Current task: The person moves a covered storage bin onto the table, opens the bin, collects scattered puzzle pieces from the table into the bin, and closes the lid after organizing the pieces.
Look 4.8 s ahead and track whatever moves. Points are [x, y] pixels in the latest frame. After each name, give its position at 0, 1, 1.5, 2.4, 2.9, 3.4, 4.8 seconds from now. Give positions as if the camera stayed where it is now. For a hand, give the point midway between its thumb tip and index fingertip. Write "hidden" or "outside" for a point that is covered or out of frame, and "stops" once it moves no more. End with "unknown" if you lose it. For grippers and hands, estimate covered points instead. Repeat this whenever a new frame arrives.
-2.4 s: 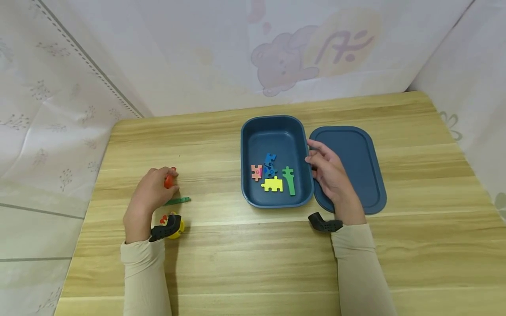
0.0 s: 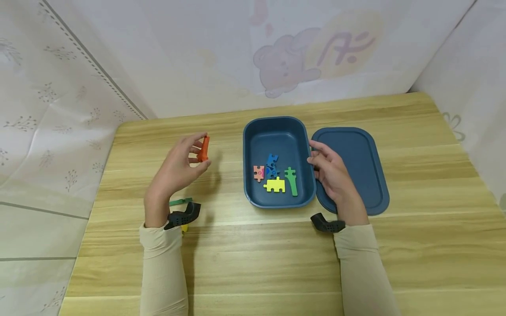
orange puzzle piece: [204, 148] [222, 146] [226, 146] [237, 146] [244, 148] [251, 149] [262, 156]
left hand: [217, 149] [234, 146] [238, 146] [251, 145] [257, 147] [264, 149] [276, 161]

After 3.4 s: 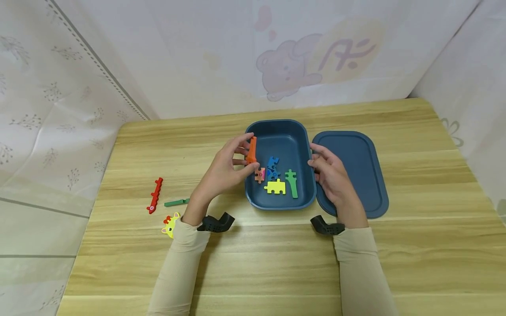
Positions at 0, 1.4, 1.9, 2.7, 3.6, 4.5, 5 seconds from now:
orange puzzle piece: [252, 151] [263, 157] [269, 189] stops
left hand: [265, 151] [277, 163] [273, 160] [260, 159] [223, 166] [196, 196] [192, 203]

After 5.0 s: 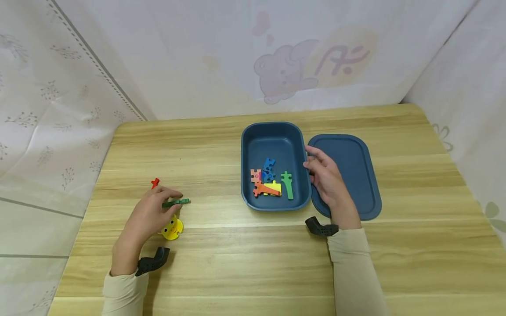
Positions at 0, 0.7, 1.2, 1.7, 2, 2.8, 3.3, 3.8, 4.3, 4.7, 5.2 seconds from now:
dark green puzzle piece: [176, 203] [175, 199] [175, 191] [190, 172] [196, 159] [208, 151] [209, 154] [214, 155] [224, 152] [231, 152] [240, 154]
left hand: [188, 204] [184, 203] [184, 196] [197, 178] [206, 160] [220, 154] [226, 157] [230, 157] [239, 154] [246, 155] [255, 157]

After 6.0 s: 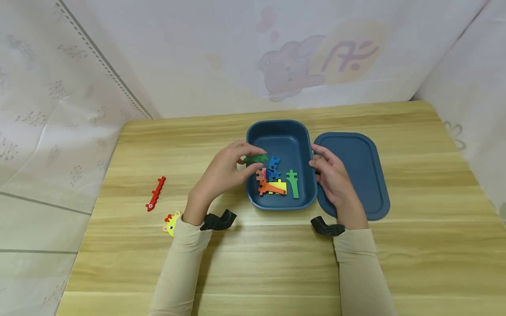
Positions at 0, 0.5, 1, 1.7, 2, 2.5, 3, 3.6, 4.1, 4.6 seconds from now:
dark green puzzle piece: [256, 160] [261, 161] [264, 163] [267, 180] stops
left hand: [273, 161] [275, 164] [277, 166] [276, 163] [270, 161] [241, 151] [214, 154] [188, 166] [178, 173] [176, 180]

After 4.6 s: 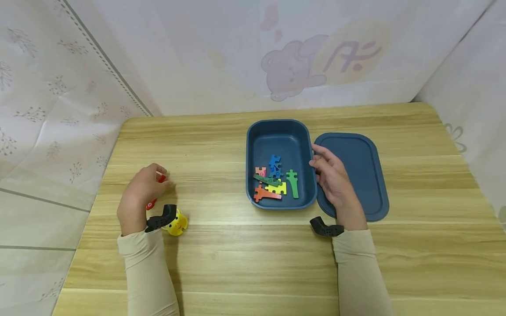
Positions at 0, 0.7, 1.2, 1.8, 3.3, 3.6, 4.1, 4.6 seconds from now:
long red puzzle piece: [156, 192] [156, 192] [157, 191] [156, 192] [164, 169] [176, 159] [191, 156] [219, 143]
left hand: [176, 179] [171, 181] [173, 179] [167, 184] [168, 174] [182, 163] [198, 159] [223, 146]

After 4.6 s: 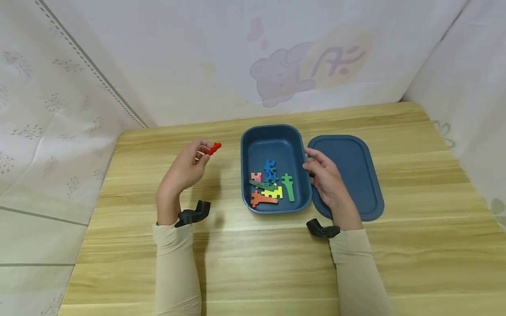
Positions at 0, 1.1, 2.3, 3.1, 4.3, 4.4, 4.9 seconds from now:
long red puzzle piece: [212, 150] [224, 147] [238, 148] [244, 148] [258, 152] [259, 154] [265, 179]
left hand: [218, 153] [233, 150] [247, 147] [254, 149] [269, 155] stops

